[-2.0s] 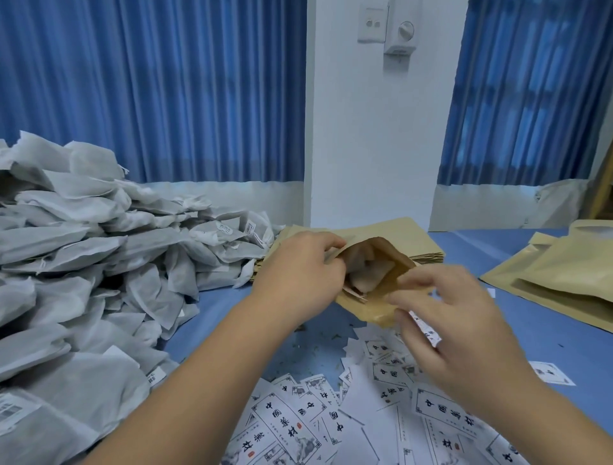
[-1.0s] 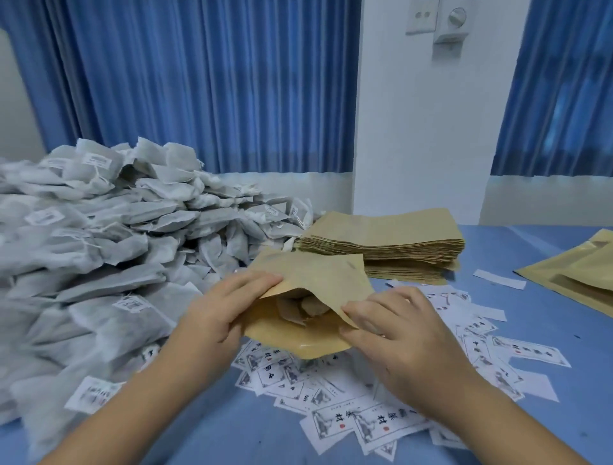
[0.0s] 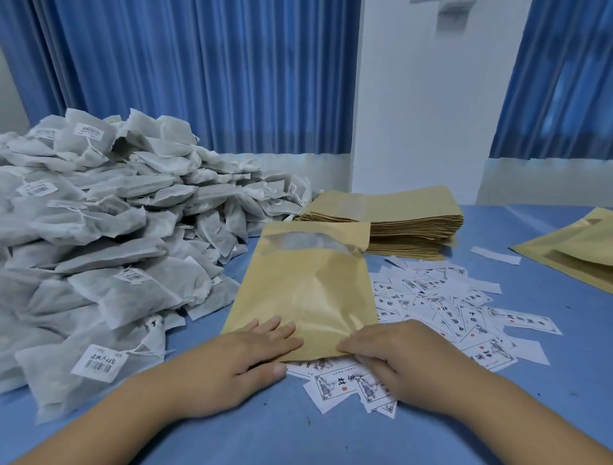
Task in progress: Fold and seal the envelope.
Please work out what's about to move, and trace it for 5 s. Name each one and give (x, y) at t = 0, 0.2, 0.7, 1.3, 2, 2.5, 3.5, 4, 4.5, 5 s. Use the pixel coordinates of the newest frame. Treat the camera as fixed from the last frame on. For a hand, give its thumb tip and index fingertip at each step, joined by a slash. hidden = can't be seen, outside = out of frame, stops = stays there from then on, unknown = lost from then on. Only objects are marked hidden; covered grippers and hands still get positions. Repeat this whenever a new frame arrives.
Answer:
filled kraft paper envelope: (306, 290) (308, 285) (310, 289) (308, 290) (318, 288) (326, 283) (329, 280) (316, 277) (326, 289) (490, 256)
left hand: (284, 366)/(309, 332) (272, 353)/(292, 332) (236, 332)/(239, 331) (239, 327)/(237, 334) (277, 342)/(275, 333) (313, 337)/(305, 331) (304, 324)/(308, 315) (240, 283)/(256, 283) (273, 303)/(285, 296) (488, 261)/(492, 253)
right hand: (353, 347)/(328, 342) (354, 333)/(349, 345) (379, 333)/(368, 328) (384, 331)/(374, 329) (384, 338)/(368, 340) (372, 326)/(367, 334) (380, 306)/(379, 311) (378, 307)/(392, 276) (407, 348)/(405, 291) outside

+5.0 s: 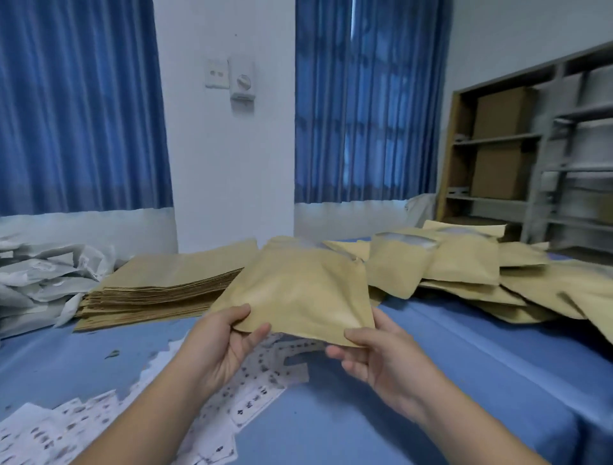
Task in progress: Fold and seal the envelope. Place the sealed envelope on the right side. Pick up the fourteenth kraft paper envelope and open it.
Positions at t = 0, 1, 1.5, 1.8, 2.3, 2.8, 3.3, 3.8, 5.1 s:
filled kraft paper envelope: (302, 290) (388, 266) (388, 266) (388, 266) (388, 266) (388, 266) (388, 266) (388, 266) hidden
kraft paper envelope: (177, 268) (177, 268) (177, 268) (177, 268) (177, 268) (179, 270) (180, 299) (187, 291) (146, 303)
left hand: (253, 309)/(260, 300) (384, 285)/(388, 282) (188, 306)/(197, 300) (85, 356)/(98, 349) (97, 351)/(111, 350) (99, 344)/(114, 345) (115, 345)/(137, 308) (80, 294)/(119, 297) (113, 313)/(125, 306)
right hand: (342, 337)/(336, 308) (450, 294)/(445, 293) (278, 292)/(275, 294) (216, 309)/(216, 304) (233, 285)/(223, 252) (219, 272)/(218, 274) (91, 367)/(101, 353) (161, 326)/(128, 297) (119, 305)/(116, 314)

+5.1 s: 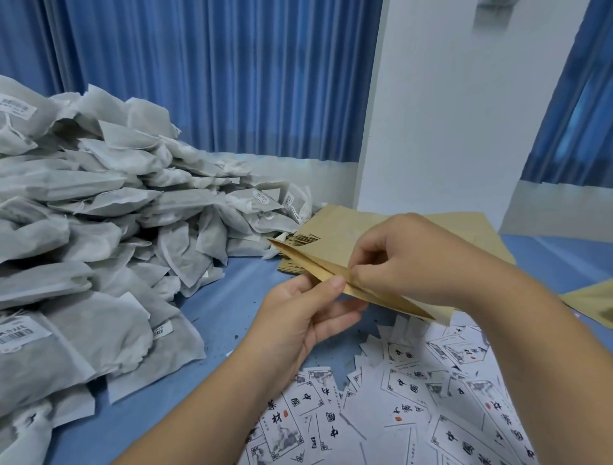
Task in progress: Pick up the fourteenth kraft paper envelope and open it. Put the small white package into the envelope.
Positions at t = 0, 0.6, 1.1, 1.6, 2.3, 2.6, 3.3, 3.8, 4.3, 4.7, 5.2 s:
kraft paper envelope: (359, 268) (342, 269) (325, 264) (336, 265) (340, 263) (337, 264) (342, 260) (344, 264) (348, 259) (355, 253) (364, 245)
bunch of white sachets: (43, 284) (43, 284) (43, 284) (43, 284) (43, 284) (43, 284) outside (12, 312) (94, 288) (210, 314) (314, 339)
left hand: (343, 278)/(352, 271) (325, 300)/(345, 272) (319, 295)/(334, 283) (303, 298)/(309, 289) (285, 250)/(280, 245) (183, 310)/(189, 264) (74, 299)/(43, 259) (75, 316)/(83, 261) (113, 306)/(152, 249) (239, 320)/(263, 259) (318, 329)/(346, 300)
right hand: (352, 270)/(349, 282) (337, 273)/(339, 286) (308, 276)/(314, 282) (335, 252)/(323, 249) (349, 252)/(327, 260) (340, 254)/(321, 264) (332, 264)/(310, 270) (327, 262)/(298, 256) (342, 258)/(318, 262) (346, 253)/(314, 249) (336, 250)/(325, 248)

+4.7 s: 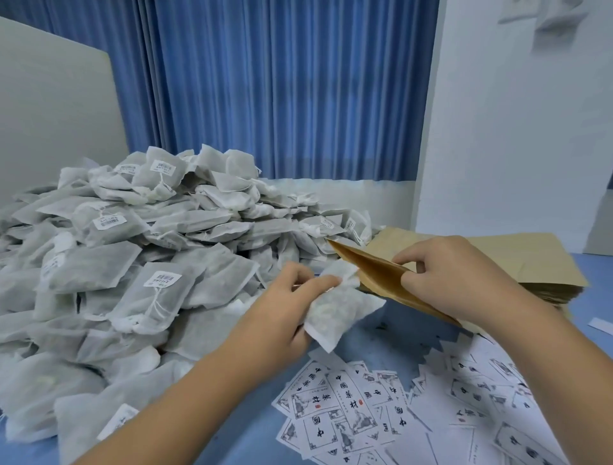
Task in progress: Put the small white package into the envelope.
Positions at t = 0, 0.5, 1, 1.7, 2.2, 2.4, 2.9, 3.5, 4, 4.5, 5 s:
kraft paper envelope: (417, 273) (427, 266) (430, 277) (440, 271) (455, 274) (462, 268) (448, 258) (455, 263) (459, 259) (438, 271) (435, 274)
bunch of white sachets: (330, 307) (387, 323) (381, 328) (408, 304) (416, 277) (417, 273) hidden hidden (451, 260) (431, 275) (429, 276)
white sachets with barcode tag: hidden hidden hidden hidden (370, 333) (374, 331) (334, 307) (334, 307) (334, 307) (355, 331) (326, 270)
left hand: (326, 323)/(343, 276) (389, 332)/(412, 309) (367, 355)/(373, 328) (397, 314)/(398, 286) (402, 279)/(406, 267) (404, 281)/(417, 262) (429, 281)/(421, 262) (441, 258)/(439, 266) (439, 258)/(456, 244) (347, 344)/(360, 309) (327, 284)/(316, 260)
right hand: (409, 273)/(382, 269) (400, 271)/(391, 269) (419, 279)/(397, 268) (434, 265)/(422, 273) (426, 253)/(413, 270) (435, 242)/(426, 258) (430, 235)/(432, 259) (458, 226)/(463, 249) (465, 218)/(456, 233) (447, 238)/(430, 246) (440, 240)/(422, 241)

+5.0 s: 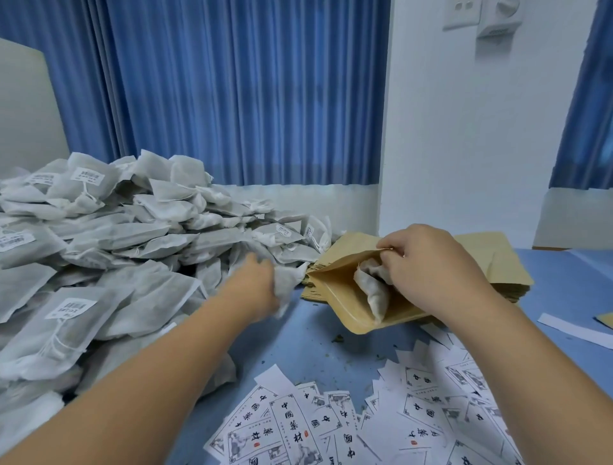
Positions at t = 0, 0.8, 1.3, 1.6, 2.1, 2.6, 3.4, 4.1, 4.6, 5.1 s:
kraft paper envelope: (383, 283) (391, 283) (402, 279) (397, 280) (399, 285) (408, 283) (399, 263) (390, 246) (369, 248) (375, 250)
bunch of white sachets: (375, 286) (378, 286) (393, 280) (394, 280) (399, 285) (408, 281) (423, 270) hidden hidden hidden
white sachets with barcode tag: (278, 283) (261, 280) (284, 319) (311, 339) (313, 339) (312, 351) (387, 313) (380, 314) (388, 284) (385, 292)
left hand: (278, 297)/(268, 272) (269, 288)/(256, 292) (308, 322)/(279, 311) (339, 329)/(303, 319) (339, 322)/(308, 309) (319, 355)/(321, 329) (404, 290)/(382, 273) (385, 274)/(372, 294) (376, 279)/(355, 280) (377, 277)/(350, 230)
right hand: (385, 247)/(370, 248) (388, 249)/(374, 249) (409, 244)/(389, 246) (409, 244)/(393, 249) (409, 252)/(395, 251) (416, 245)/(400, 246) (414, 235)/(392, 240) (365, 248)/(356, 250) (392, 233)/(369, 228) (399, 238)/(377, 237)

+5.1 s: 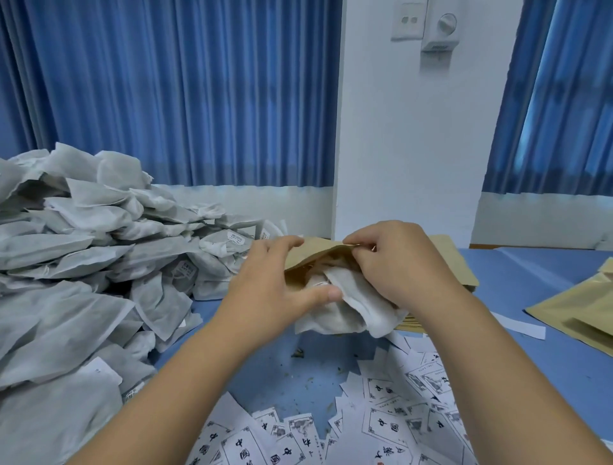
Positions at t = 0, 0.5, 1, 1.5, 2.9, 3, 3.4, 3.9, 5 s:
kraft paper envelope: (335, 259) (333, 263) (361, 266) (375, 269) (328, 281) (330, 280) (326, 281) (339, 279) (343, 276)
white sachets with barcode tag: (347, 305) (336, 317) (334, 300) hidden (332, 280) (335, 282) (333, 287) (344, 283) hidden
small white sachet: (148, 259) (148, 259) (148, 259) (148, 259) (148, 259) (148, 259) (165, 246) (293, 220) hidden
left hand: (338, 289)/(308, 238) (292, 261)/(309, 258) (314, 254)/(343, 245) (332, 246)/(360, 235) (263, 249)/(269, 249) (237, 261)/(245, 262) (169, 266)/(165, 255) (267, 246)/(290, 228) (334, 296)/(343, 288)
right hand: (359, 245)/(336, 244) (320, 249)/(311, 228) (344, 316)/(322, 282) (349, 275)/(342, 285) (350, 250)/(324, 242) (351, 253)/(325, 244) (346, 259)/(319, 247) (356, 258)/(330, 243) (358, 244)/(333, 234)

